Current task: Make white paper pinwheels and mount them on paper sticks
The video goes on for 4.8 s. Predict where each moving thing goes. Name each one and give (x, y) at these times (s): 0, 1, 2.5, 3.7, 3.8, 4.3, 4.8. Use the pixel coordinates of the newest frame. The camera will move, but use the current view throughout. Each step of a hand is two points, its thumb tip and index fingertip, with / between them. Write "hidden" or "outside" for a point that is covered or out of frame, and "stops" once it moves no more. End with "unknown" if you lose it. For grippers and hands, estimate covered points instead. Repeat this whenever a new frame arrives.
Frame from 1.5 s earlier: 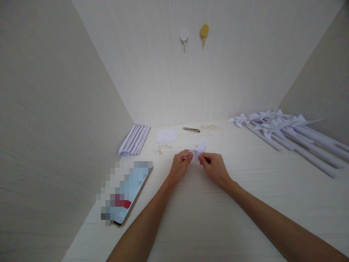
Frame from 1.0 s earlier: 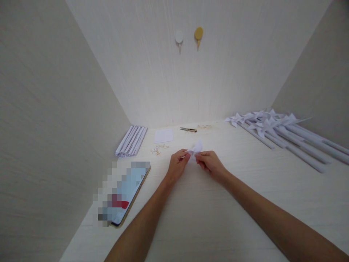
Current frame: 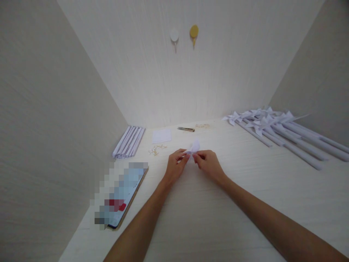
white paper pinwheel head: (193, 150) (192, 149) (192, 150) (195, 149) (194, 150) (184, 149) (183, 149)
left hand: (191, 154)/(195, 157) (188, 153)/(192, 158) (189, 155)/(192, 150) (190, 154)/(194, 158) (190, 153)/(193, 156) (186, 153)/(184, 153) (182, 149)/(183, 152)
right hand: (193, 155)/(197, 164) (191, 155)/(194, 164) (192, 156)/(192, 161) (192, 156)/(193, 161) (191, 155)/(192, 160) (190, 151)/(193, 157) (194, 147)/(196, 155)

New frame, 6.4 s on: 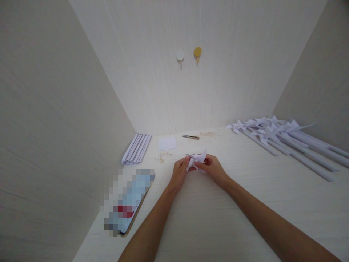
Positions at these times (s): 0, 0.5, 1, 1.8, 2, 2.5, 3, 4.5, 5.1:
white paper pinwheel head: (196, 160) (204, 153) (205, 153) (206, 150) (206, 151) (206, 150) (210, 150) (204, 161) (206, 155)
rolled white paper stick: hidden hidden hidden hidden hidden hidden (151, 142) (187, 197) (184, 199)
left hand: (189, 157)/(196, 159) (187, 157)/(191, 157) (192, 158)/(195, 161) (144, 150)/(146, 150) (141, 146)/(142, 146) (131, 147)/(133, 149) (151, 148)/(152, 149) (193, 166)/(197, 174) (193, 166)/(196, 167)
right hand: (194, 164)/(194, 159) (200, 156)/(201, 154) (203, 153)/(204, 152) (203, 152)/(205, 151) (204, 152)/(206, 151) (204, 152)/(206, 151) (207, 152)/(210, 151) (204, 162)/(201, 160) (206, 155)/(205, 155)

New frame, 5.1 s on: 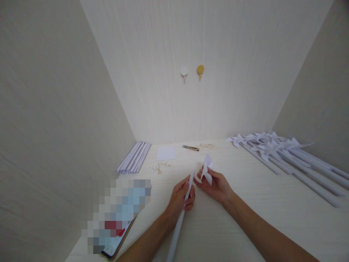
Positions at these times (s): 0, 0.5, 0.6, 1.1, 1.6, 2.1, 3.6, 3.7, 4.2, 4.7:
white paper pinwheel head: (206, 170) (203, 173) (202, 173) (202, 171) (199, 172) (199, 173) (202, 173) (201, 172) (199, 173) (197, 171)
left hand: (192, 181)/(195, 181) (191, 180)/(197, 173) (191, 180)/(197, 174) (191, 181)/(197, 174) (192, 182)/(196, 174) (190, 181)/(196, 175) (192, 184)/(194, 170) (192, 184)/(194, 170) (193, 184)/(193, 171) (192, 183)/(185, 168)
right hand: (205, 170)/(205, 169) (202, 173)/(201, 172) (201, 173)/(201, 171) (201, 173)/(201, 171) (199, 174)/(198, 173) (198, 176)/(197, 174) (201, 175)/(199, 173) (200, 174)/(198, 173) (197, 175)/(197, 175) (198, 174)/(195, 173)

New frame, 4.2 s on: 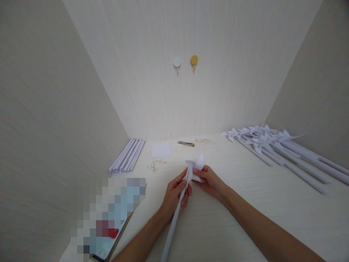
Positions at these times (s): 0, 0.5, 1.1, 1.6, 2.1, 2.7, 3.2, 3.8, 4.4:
white paper pinwheel head: (195, 168) (193, 167) (198, 164) (198, 164) (188, 153) (159, 149) (156, 149) (154, 156) (226, 135)
rolled white paper stick: (177, 213) (178, 213) (176, 207) (178, 206) (181, 200) (177, 182) (177, 180) (175, 174) (251, 152)
left hand: (188, 180)/(188, 167) (188, 179)/(180, 164) (189, 182)/(192, 184) (190, 185)/(196, 189) (187, 186)/(190, 189) (178, 176)/(177, 173) (174, 172)/(175, 166) (177, 173)/(175, 167) (182, 178)/(182, 176)
right hand: (193, 170)/(192, 171) (193, 169)/(190, 169) (197, 166)/(197, 166) (197, 165)/(197, 165) (207, 156)/(199, 160) (179, 199)/(187, 192) (180, 191)/(187, 186) (184, 184)/(182, 184) (261, 162)/(260, 162)

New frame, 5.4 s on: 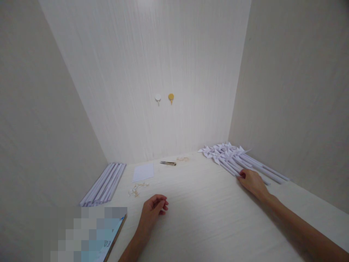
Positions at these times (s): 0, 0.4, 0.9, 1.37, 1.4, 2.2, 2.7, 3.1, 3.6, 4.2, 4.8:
left hand: (166, 201)/(166, 200) (166, 201)/(166, 200) (167, 200)/(165, 202) (168, 199)/(165, 204) (168, 199)/(166, 205) (150, 171)/(144, 165) stops
right hand: (239, 176)/(239, 178) (239, 175)/(239, 176) (196, 185)/(196, 189) (175, 195)/(176, 199) (175, 195)/(175, 199) (173, 200)/(173, 203) stops

